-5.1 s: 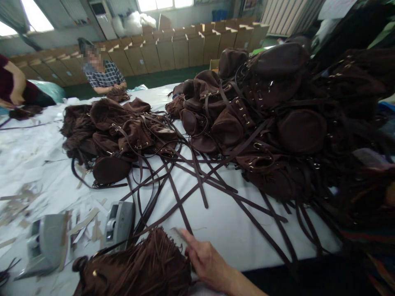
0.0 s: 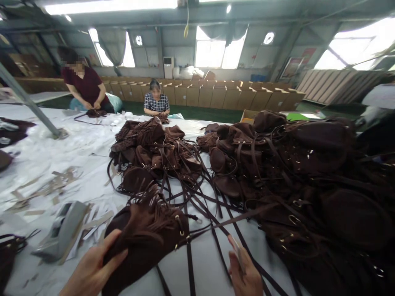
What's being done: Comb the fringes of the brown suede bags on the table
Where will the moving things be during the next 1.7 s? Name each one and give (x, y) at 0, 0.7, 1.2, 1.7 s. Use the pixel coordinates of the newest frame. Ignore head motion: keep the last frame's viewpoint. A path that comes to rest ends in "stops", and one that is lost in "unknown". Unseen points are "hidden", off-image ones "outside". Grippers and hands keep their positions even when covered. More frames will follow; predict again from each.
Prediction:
fringed brown suede bag: (148, 237) (152, 259) (155, 275) (155, 273)
small metal thread snips: (235, 246) hidden hidden (230, 280)

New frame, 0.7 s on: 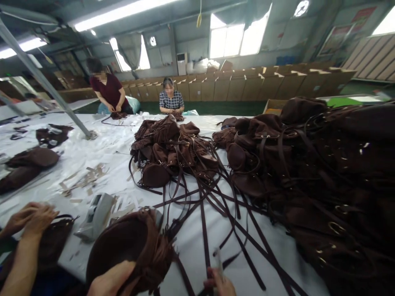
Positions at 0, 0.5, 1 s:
fringed brown suede bag: (170, 254) (173, 268) (172, 267)

